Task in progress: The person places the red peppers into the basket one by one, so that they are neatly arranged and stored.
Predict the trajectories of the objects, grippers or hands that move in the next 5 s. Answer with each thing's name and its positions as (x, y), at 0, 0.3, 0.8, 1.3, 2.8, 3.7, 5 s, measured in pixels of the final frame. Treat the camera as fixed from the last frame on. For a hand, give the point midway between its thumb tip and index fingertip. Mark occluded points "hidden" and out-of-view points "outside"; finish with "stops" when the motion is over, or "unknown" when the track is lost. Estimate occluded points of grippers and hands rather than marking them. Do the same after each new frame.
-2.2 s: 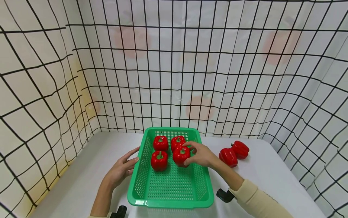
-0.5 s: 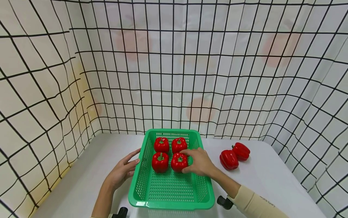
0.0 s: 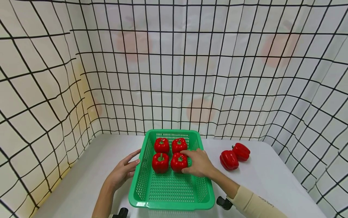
right hand: (184, 161) (184, 161) (185, 160) (187, 156) (229, 148) (229, 154) (234, 163)

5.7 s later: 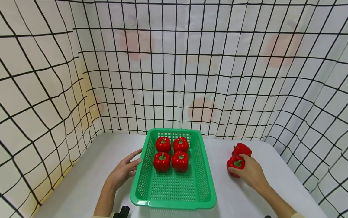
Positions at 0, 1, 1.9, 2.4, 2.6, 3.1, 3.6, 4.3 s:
red bell pepper: (236, 167) (239, 169) (239, 169) (238, 169) (238, 169) (239, 169) (237, 168) (229, 156)
right hand: (237, 163) (238, 163) (239, 164) (240, 164) (239, 164) (239, 165) (237, 163) (231, 152)

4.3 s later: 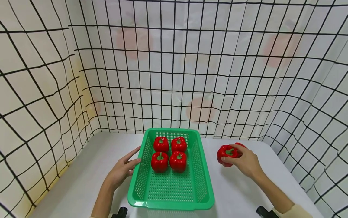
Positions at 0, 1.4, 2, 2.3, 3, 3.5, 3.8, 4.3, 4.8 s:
red bell pepper: (227, 156) (192, 145) (170, 155) (163, 161) (159, 172) (158, 177) (156, 176) (156, 178) (156, 179)
right hand: (229, 152) (191, 141) (169, 151) (163, 157) (158, 169) (157, 174) stops

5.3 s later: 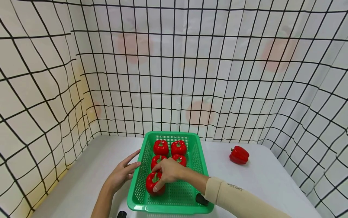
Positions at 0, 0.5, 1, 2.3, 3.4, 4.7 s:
right hand: (155, 180) (155, 181) (158, 182) (204, 159) (232, 147) (238, 145)

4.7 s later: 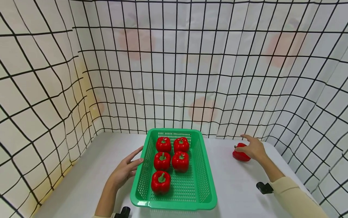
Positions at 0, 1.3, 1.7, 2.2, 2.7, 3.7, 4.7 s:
red bell pepper: (242, 153) (239, 152) (239, 153) (240, 155) (240, 156) (240, 159) (234, 156)
right hand: (241, 142) (238, 149) (238, 149) (241, 151) (241, 152) (242, 155) (234, 153)

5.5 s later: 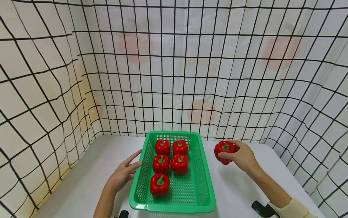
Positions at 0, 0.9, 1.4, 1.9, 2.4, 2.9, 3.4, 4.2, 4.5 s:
red bell pepper: (225, 152) (204, 150) (193, 157) (187, 168) (182, 177) (180, 181) (181, 183) (179, 186) (179, 186)
right hand: (225, 148) (205, 146) (193, 152) (187, 164) (182, 173) (179, 178) (179, 181) (178, 185) (178, 185)

